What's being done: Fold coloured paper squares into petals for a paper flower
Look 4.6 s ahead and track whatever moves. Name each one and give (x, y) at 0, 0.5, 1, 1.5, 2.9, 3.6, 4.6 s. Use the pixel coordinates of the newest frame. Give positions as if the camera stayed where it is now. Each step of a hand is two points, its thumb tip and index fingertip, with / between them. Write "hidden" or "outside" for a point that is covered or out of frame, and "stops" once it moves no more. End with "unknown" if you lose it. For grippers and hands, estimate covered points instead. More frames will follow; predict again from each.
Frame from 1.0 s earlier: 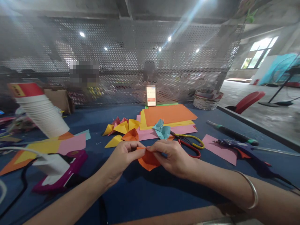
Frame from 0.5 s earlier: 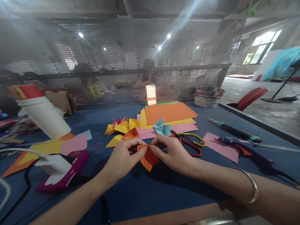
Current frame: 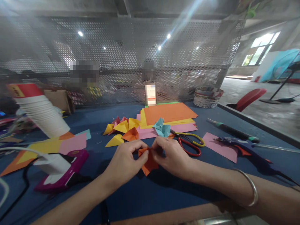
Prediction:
orange paper petal: (149, 161) (150, 164) (150, 162) (150, 159) (148, 143) (147, 157) (146, 157)
left hand: (146, 151)/(149, 154) (144, 153)/(144, 163) (144, 153)/(144, 158) (144, 150)/(144, 156) (140, 137)/(141, 144) (150, 146)/(153, 145) (146, 146)/(151, 147)
right hand: (156, 151)/(155, 153) (157, 154)/(156, 156) (156, 153)/(155, 156) (155, 148)/(153, 151) (150, 141)/(152, 133) (155, 150)/(154, 151) (152, 145)/(151, 149)

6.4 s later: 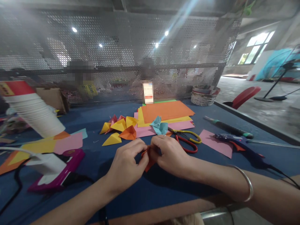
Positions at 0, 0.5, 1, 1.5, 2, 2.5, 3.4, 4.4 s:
orange paper petal: (150, 159) (151, 163) (156, 136) (161, 133) (165, 131) stops
orange paper petal: (129, 133) (129, 133) (129, 133) (129, 133) (151, 148) (148, 156) (144, 165) (146, 150)
left hand: (145, 151)/(148, 156) (145, 160)/(148, 167) (139, 134)/(140, 133) (126, 131)/(126, 130) (146, 141)/(146, 143) (114, 127)/(119, 126) (123, 138)/(121, 135) unknown
right hand: (156, 151)/(156, 154) (155, 156)/(154, 161) (162, 131)/(163, 134) (161, 125)/(163, 124) (154, 143)/(154, 143) (156, 149)/(155, 151) (151, 157)/(154, 161) (153, 142)/(155, 147)

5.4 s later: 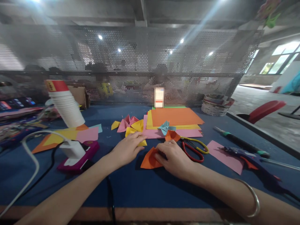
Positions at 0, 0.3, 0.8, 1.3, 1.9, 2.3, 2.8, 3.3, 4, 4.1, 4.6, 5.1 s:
orange paper petal: (172, 136) (172, 136) (172, 136) (171, 139) (179, 122) (171, 137) (180, 124) (178, 124) (176, 125) (176, 126) (174, 130) (180, 117)
orange paper petal: (151, 159) (151, 157) (151, 155) (151, 156) (147, 152) (147, 152) (146, 151) (146, 151) (147, 151) (147, 151) (151, 158) (153, 160)
light blue paper petal: (166, 124) (166, 124) (166, 124) (166, 124) (166, 124) (166, 124) (178, 116) (177, 117) (176, 118) (175, 119) (170, 124) (176, 125)
left hand: (143, 145)/(147, 138) (139, 141)/(141, 142) (140, 137)/(140, 140) (154, 144)/(152, 144) (149, 145)/(149, 149) (148, 144)/(148, 148) (148, 144)/(147, 148) (148, 144)/(147, 148) (147, 143)/(143, 149) (147, 144)/(143, 150) (152, 149)/(150, 154) (154, 151)/(153, 156)
right hand: (157, 153)/(161, 158) (159, 152)/(160, 156) (159, 151)/(159, 153) (176, 133)/(173, 133) (179, 120)/(177, 125) (172, 131)/(172, 128) (180, 124)/(182, 122) (180, 124)/(182, 122) (178, 125)/(180, 123) unknown

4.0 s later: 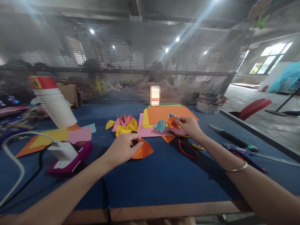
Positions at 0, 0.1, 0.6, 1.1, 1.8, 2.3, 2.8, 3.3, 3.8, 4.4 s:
orange paper petal: (172, 123) (172, 124) (171, 127) (176, 116) (151, 139) (151, 138) (149, 138) (150, 136) (146, 139) (146, 139)
orange paper petal: (143, 149) (143, 150) (147, 156) (150, 159) (157, 169) (151, 160) (150, 162) (153, 161) (154, 163) (157, 169)
light blue paper petal: (172, 116) (171, 117) (167, 122) (171, 121) stops
left hand: (143, 142)/(139, 148) (143, 142)/(139, 149) (148, 148)/(146, 152) (150, 149)/(149, 154) (153, 159)/(155, 166) (153, 154)/(152, 165) (154, 154)/(152, 163) (152, 153)/(152, 160) (150, 154)/(152, 161) (151, 157)/(155, 162)

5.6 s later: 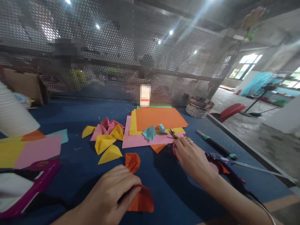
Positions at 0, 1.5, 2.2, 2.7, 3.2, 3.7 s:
orange paper petal: (133, 162) (133, 162) (133, 162) (133, 163) (127, 151) (122, 140)
orange paper petal: (142, 199) (139, 197) (117, 148) (131, 149) (112, 132) (112, 132)
orange paper square: (158, 148) (154, 139) (148, 140) (154, 147) (151, 155) (149, 167)
red and yellow scissors: (178, 141) (184, 144) stops
left hand: (137, 184)/(142, 189) (135, 180)/(140, 187) (114, 142)/(113, 139) (128, 151)/(130, 154) (135, 146)/(140, 136) (130, 173)/(142, 175)
right hand: (178, 148)/(175, 147) (162, 136)/(161, 139) (152, 135)/(154, 139) (159, 143)/(161, 145) (159, 150)/(161, 154) (159, 154)/(155, 149)

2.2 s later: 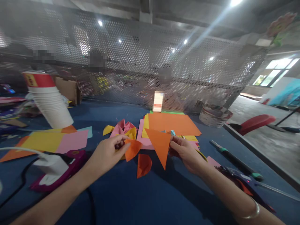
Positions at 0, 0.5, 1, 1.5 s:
orange paper petal: (144, 165) (146, 165) (141, 152) (137, 142)
orange paper petal: (133, 149) (145, 151) (131, 133) (131, 133)
orange paper square: (160, 144) (166, 152) (163, 159) (160, 172)
left hand: (130, 143)/(129, 140) (141, 153)/(142, 156) (149, 149)/(154, 140) (142, 173)/(154, 178)
right hand: (165, 140)/(166, 144) (171, 148)/(173, 152) (171, 156)/(172, 160) (170, 161)/(166, 154)

